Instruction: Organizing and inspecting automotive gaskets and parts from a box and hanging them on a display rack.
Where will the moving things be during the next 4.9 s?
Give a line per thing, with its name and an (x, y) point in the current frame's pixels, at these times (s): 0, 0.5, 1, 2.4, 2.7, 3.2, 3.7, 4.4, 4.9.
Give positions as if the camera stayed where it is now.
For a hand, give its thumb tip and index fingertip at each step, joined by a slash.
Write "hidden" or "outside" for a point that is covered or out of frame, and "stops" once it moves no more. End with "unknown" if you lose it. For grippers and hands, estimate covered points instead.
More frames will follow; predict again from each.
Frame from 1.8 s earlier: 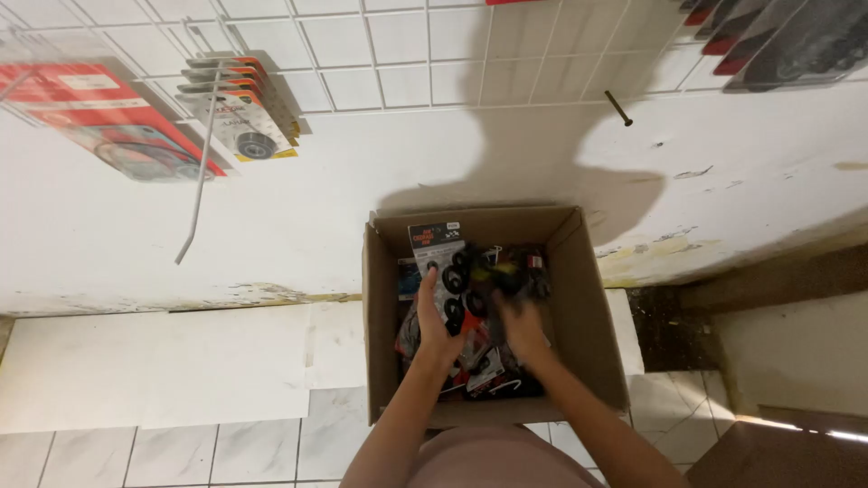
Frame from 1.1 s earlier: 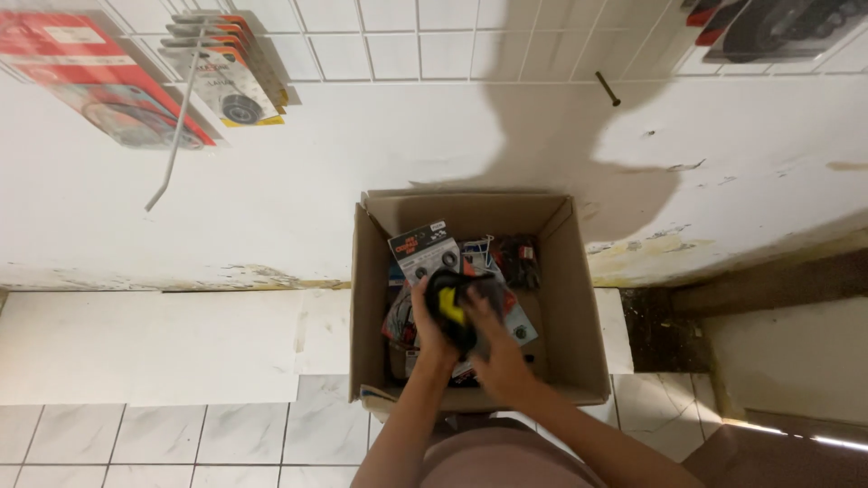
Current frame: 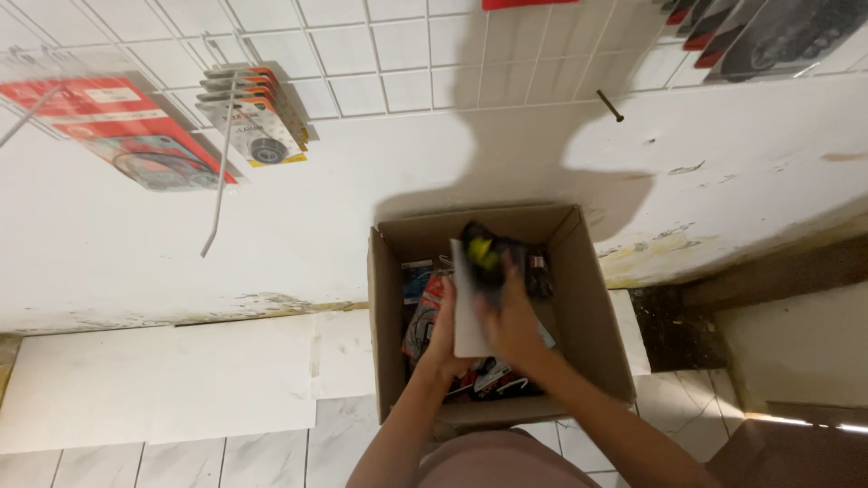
orange and white oil seal pack: (471, 301) (473, 284) (457, 297) (463, 260) (484, 289) (483, 279) (468, 251) (488, 282) (478, 279)
gray and yellow cloth: (488, 263) (467, 278) (477, 267) (477, 273) (512, 226) (509, 233) (475, 272) (517, 209) (506, 233)
left hand: (438, 270)/(484, 283) (442, 285)/(470, 278) (429, 274)/(464, 284) (444, 234)/(466, 240) (483, 255)/(486, 242) (481, 241)/(495, 253) (447, 238)/(467, 237) (489, 233)/(509, 254) (473, 220)/(486, 232)
right hand: (480, 293)/(507, 257) (463, 341)/(484, 275) (473, 298)/(499, 268) (469, 300)/(453, 303) (498, 239)/(503, 235) (500, 254)/(486, 260) (460, 313)/(465, 293) (501, 229)/(504, 223) (492, 256)/(495, 252)

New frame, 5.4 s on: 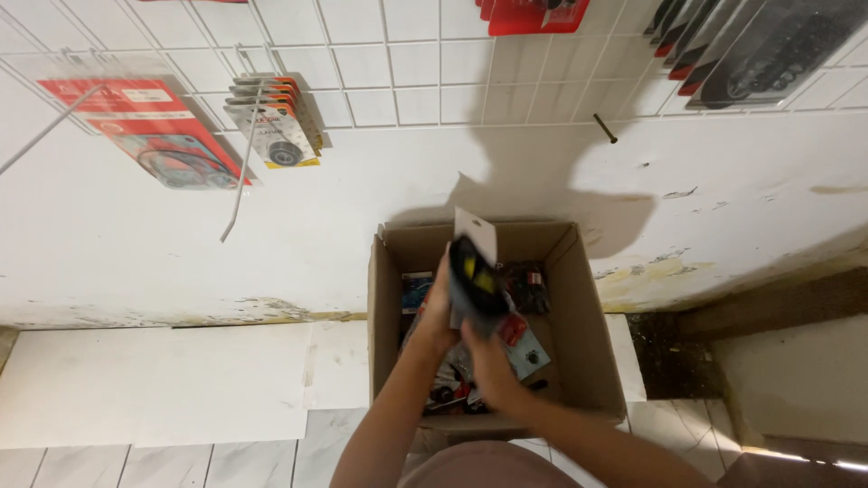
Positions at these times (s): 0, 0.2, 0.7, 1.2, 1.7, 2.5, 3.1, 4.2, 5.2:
orange and white oil seal pack: (472, 263) (478, 294) (479, 287) (488, 297) (492, 299) (503, 310) (493, 290) (492, 292) (497, 284)
gray and yellow cloth: (476, 285) (504, 248) (509, 240) (518, 243) (527, 268) (551, 258) (535, 260) (521, 254) (479, 265)
left hand: (449, 249)/(477, 255) (472, 263)/(504, 267) (460, 257)/(481, 259) (475, 263)/(493, 274) (492, 269)/(496, 255) (497, 316)/(462, 259) (478, 294)/(455, 285) (487, 310)/(481, 281) (471, 308)/(474, 279)
right hand: (469, 325)/(457, 322) (494, 274)/(474, 267) (494, 248)/(498, 250) (501, 262)/(513, 247) (504, 288)/(507, 278) (532, 273)/(540, 270) (522, 290)/(548, 283) (513, 276)/(521, 258) (466, 290)/(499, 264)

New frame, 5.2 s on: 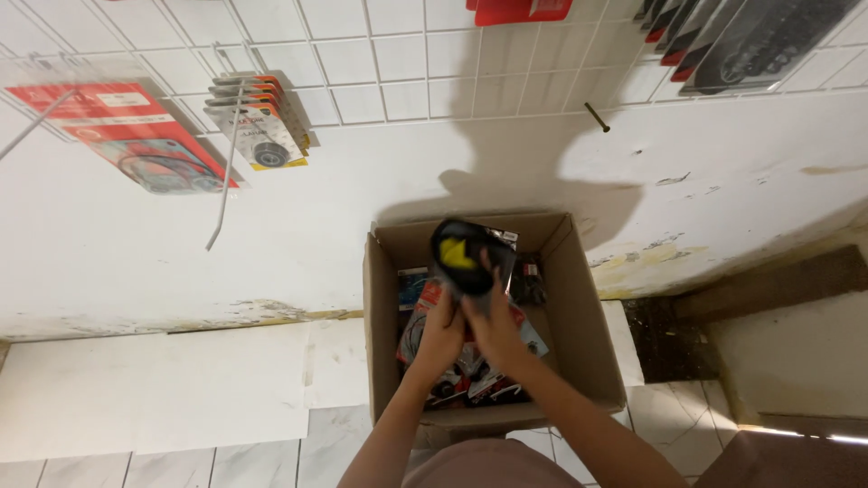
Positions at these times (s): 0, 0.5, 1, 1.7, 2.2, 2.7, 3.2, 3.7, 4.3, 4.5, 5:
orange and white oil seal pack: (487, 278) (476, 284) (464, 272) (459, 263) (444, 261) (463, 267) (457, 260) (475, 266) (479, 290) (492, 283) (473, 284)
gray and yellow cloth: (468, 260) (506, 242) (497, 240) (484, 300) (481, 300) (489, 310) (473, 298) (486, 283) (510, 252) (470, 277) (506, 249)
left hand: (462, 304)/(464, 274) (465, 296)/(452, 272) (449, 280)/(434, 260) (446, 283)/(442, 262) (440, 290)/(444, 283) (442, 290)/(476, 287) (426, 261)/(435, 260) (476, 288)/(460, 273) (477, 319)/(467, 291) (473, 326)/(485, 302) (475, 312)/(465, 279)
right hand: (455, 288)/(488, 258) (499, 265)/(517, 237) (490, 264)/(518, 228) (479, 341)/(475, 307) (498, 345)/(487, 293) (473, 354)/(474, 314) (474, 333)/(452, 345) (481, 304)/(474, 281) (492, 249)/(510, 253) (461, 304)/(470, 271) (490, 261)/(513, 241)

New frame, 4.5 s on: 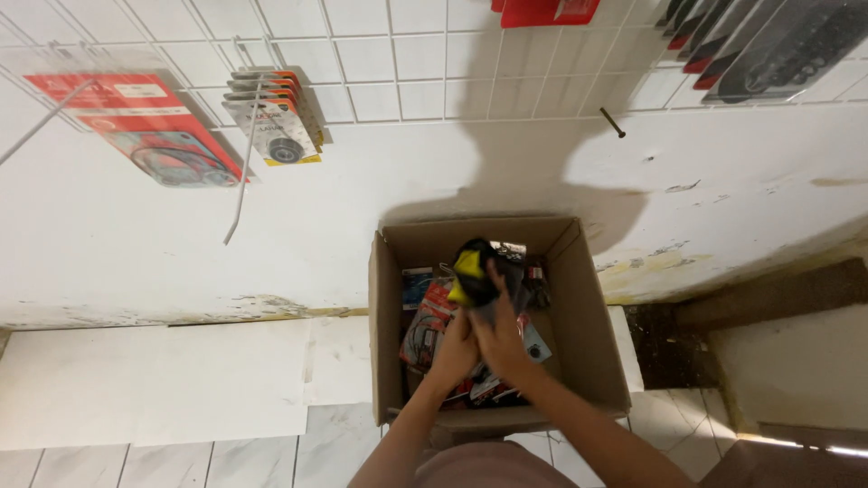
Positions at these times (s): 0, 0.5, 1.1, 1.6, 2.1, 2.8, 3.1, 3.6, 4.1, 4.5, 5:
orange and white oil seal pack: (502, 285) (483, 285) (501, 276) (497, 267) (494, 266) (490, 259) (466, 280) (472, 289) (484, 309) (483, 298) (482, 298)
gray and yellow cloth: (481, 278) (518, 251) (502, 264) (494, 282) (495, 279) (544, 270) (490, 304) (493, 266) (509, 246) (509, 232) (504, 238)
left hand: (481, 327)/(494, 304) (484, 314)/(476, 280) (479, 319)/(474, 279) (470, 311)/(478, 280) (474, 305)/(472, 256) (496, 282)/(472, 245) (445, 262)/(472, 261) (443, 258)/(480, 275) (471, 277)/(499, 288) (460, 262)/(497, 281) (457, 267)/(494, 279)
right hand: (472, 305)/(482, 272) (501, 263)/(524, 244) (485, 286)/(509, 270) (471, 307)/(486, 280) (481, 307)/(483, 280) (526, 280)/(532, 262) (475, 324)/(487, 286) (481, 293)/(504, 247) (484, 272)/(500, 230) (490, 254)/(523, 219) (481, 269)/(511, 224)

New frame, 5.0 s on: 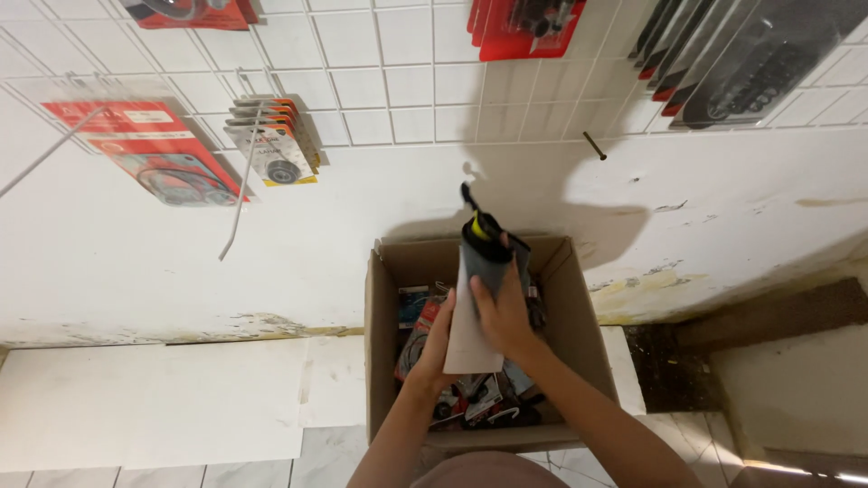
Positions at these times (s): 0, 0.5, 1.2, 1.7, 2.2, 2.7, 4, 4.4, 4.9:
orange and white oil seal pack: (472, 312) (455, 309) (453, 310) (454, 308) (451, 304) (465, 281) (466, 273) (455, 274) (472, 277)
gray and yellow cloth: (491, 253) (472, 268) (474, 258) (474, 256) (468, 273) (471, 315) (499, 322) (505, 331) (461, 301)
left hand: (448, 282)/(484, 293) (435, 284)/(457, 292) (422, 280)/(452, 295) (419, 275)/(446, 296) (419, 269)/(466, 280) (450, 286)/(456, 271) (442, 311)/(465, 301) (438, 309)/(447, 294) (443, 334)/(437, 303)
right hand: (469, 282)/(497, 240) (455, 304)/(476, 260) (452, 284)/(469, 244) (453, 281)/(471, 237) (452, 312)/(470, 257) (458, 345)/(461, 315) (488, 369)/(480, 318) (513, 336)/(530, 336) (469, 349)/(468, 286)

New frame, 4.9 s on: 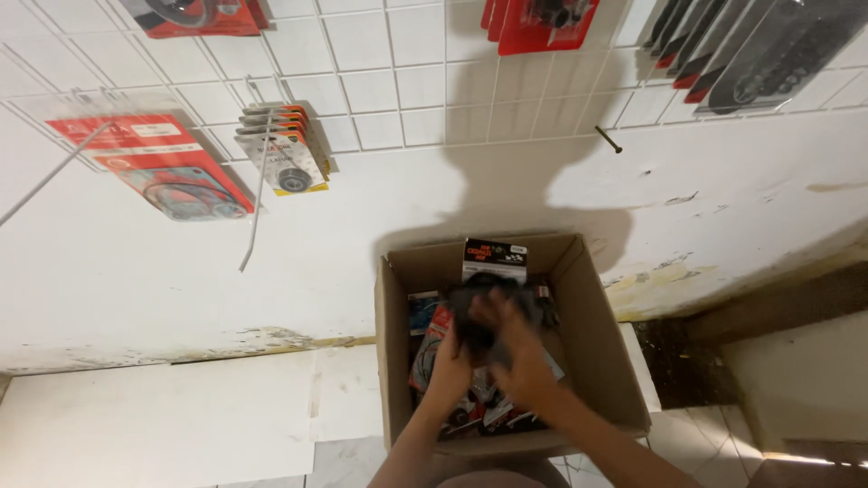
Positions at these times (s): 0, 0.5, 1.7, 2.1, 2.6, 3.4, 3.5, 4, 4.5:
orange and white oil seal pack: (492, 285) (495, 293) (507, 316) (501, 300) (497, 280) (498, 268) (495, 274) (486, 274) (506, 295)
gray and yellow cloth: (488, 312) (493, 307) (539, 269) (515, 287) (503, 313) (509, 306) (523, 298) (526, 298) (566, 313)
left hand: (465, 345)/(457, 312) (470, 353)/(457, 313) (502, 352)/(486, 315) (490, 348)/(477, 306) (480, 347)/(475, 312) (475, 316)/(460, 283) (486, 310)/(471, 276) (483, 313)/(460, 282) (489, 325)/(462, 295)
right hand: (497, 362)/(496, 297) (505, 337)/(480, 291) (519, 299)/(555, 258) (503, 321)/(521, 274) (480, 362)/(476, 315) (504, 356)/(489, 301) (523, 330)/(529, 275) (514, 342)/(540, 286) (548, 322)/(544, 314)

